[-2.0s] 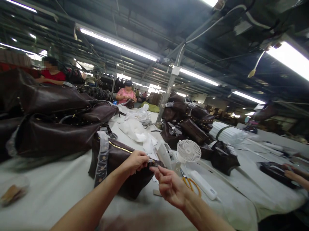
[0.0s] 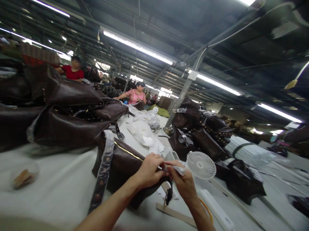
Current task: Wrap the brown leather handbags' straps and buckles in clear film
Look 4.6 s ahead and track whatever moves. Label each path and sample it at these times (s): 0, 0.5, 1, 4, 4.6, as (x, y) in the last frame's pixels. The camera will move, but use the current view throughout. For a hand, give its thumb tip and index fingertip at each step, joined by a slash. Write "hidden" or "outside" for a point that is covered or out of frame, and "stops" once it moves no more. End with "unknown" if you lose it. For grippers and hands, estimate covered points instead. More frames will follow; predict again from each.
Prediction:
brown leather handbag with gold zipper: (125, 167) (132, 176) (131, 171) (121, 170) (107, 166)
clear film strap sleeve: (103, 168) (103, 168) (103, 168) (130, 88) (110, 62)
left hand: (167, 174)/(165, 172) (113, 174)/(121, 171) (139, 186)/(142, 186) (109, 129)/(111, 133) (102, 121)/(117, 125)
right hand: (169, 167)/(163, 165) (167, 201)/(161, 192) (143, 189)/(140, 194) (166, 74)/(160, 79) (170, 54)/(161, 57)

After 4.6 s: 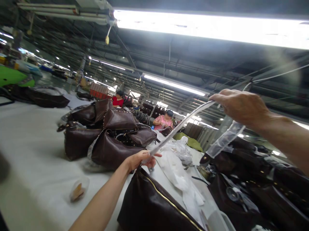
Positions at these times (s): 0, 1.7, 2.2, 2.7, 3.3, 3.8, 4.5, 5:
brown leather handbag with gold zipper: (154, 209) (166, 221) outside (156, 230) outside (155, 220) (173, 207) (165, 211)
clear film strap sleeve: (188, 118) (205, 182) (184, 214) (168, 210) (163, 186) (168, 165) (183, 176) (185, 158)
left hand: (150, 152)/(159, 157) (147, 168)/(144, 164) (142, 179)/(141, 175) (145, 178)/(144, 175) (135, 182)/(141, 174) (141, 181)/(144, 173) (165, 183)/(181, 178) (159, 169)/(160, 156)
right hand: (225, 100)/(211, 100) outside unknown

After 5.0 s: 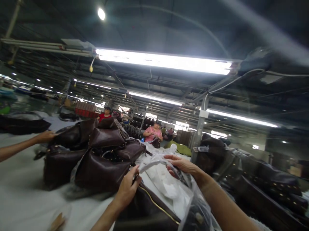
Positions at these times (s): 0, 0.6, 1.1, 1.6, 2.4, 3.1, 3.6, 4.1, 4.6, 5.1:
brown leather handbag with gold zipper: (145, 214) (151, 196) (158, 191) (159, 192) (157, 229) outside (150, 225) (145, 203) (146, 204) (144, 197)
clear film strap sleeve: (162, 162) (170, 155) (176, 155) (175, 155) (170, 193) (160, 200) (159, 182) (160, 175) (161, 167) (164, 164)
left hand: (141, 177)/(142, 165) (157, 159)/(159, 165) (160, 158)/(166, 149) (160, 161)/(169, 154) (148, 178)/(152, 170) (146, 189)/(147, 185) (152, 183)/(146, 182) (149, 174)/(143, 175) (151, 169)/(141, 165) (150, 161)/(140, 161)
right hand: (166, 162)/(165, 156) (173, 153)/(173, 151) (172, 152)/(170, 150) (172, 153)/(168, 150) (178, 200)/(174, 191) (178, 215)/(169, 201) (181, 187)/(170, 178) (184, 177)/(174, 176) (177, 167)/(168, 158) (172, 162)/(169, 154)

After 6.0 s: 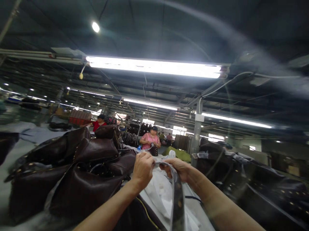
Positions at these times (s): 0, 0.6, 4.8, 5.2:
brown leather handbag with gold zipper: (140, 217) (153, 204) (150, 211) (145, 194)
clear film strap sleeve: (171, 172) (150, 187) hidden (175, 198)
left hand: (154, 163)/(154, 166) (146, 166)/(145, 178) (146, 206)/(150, 201) (147, 188)/(158, 192)
right hand: (161, 164)/(162, 167) (149, 176)/(155, 172) unknown

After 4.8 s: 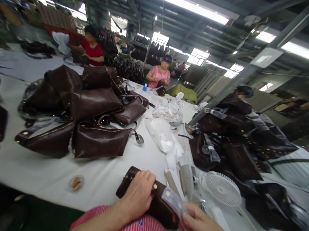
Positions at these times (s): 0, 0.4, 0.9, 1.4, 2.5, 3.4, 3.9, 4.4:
brown leather handbag with gold zipper: (154, 199) (152, 203) (166, 201) (166, 203) (173, 205) (166, 221) outside (164, 229)
clear film strap sleeve: hidden (184, 218) outside outside (187, 201) (177, 203) (171, 204) (174, 204)
left hand: (152, 193)/(155, 187) (155, 204)/(165, 196) (179, 226)/(182, 225) outside/(183, 230) (174, 199)/(173, 198) (160, 197)/(146, 190) (159, 205)/(152, 184) (163, 197)/(154, 179)

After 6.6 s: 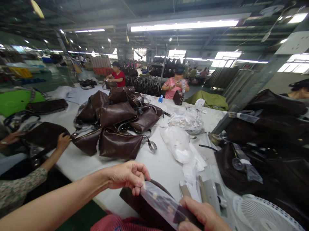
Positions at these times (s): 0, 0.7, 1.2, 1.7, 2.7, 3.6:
brown leather handbag with gold zipper: (150, 207) (156, 206) (158, 209) (159, 208) (162, 210) (157, 213)
clear film strap sleeve: (164, 204) (165, 201) (166, 199) (165, 200) (167, 211) (165, 210)
left hand: (144, 187)/(148, 180) (146, 177)/(143, 180) (149, 191)/(147, 190) (151, 187)/(145, 187) (152, 200)/(149, 187) (146, 194)/(143, 184)

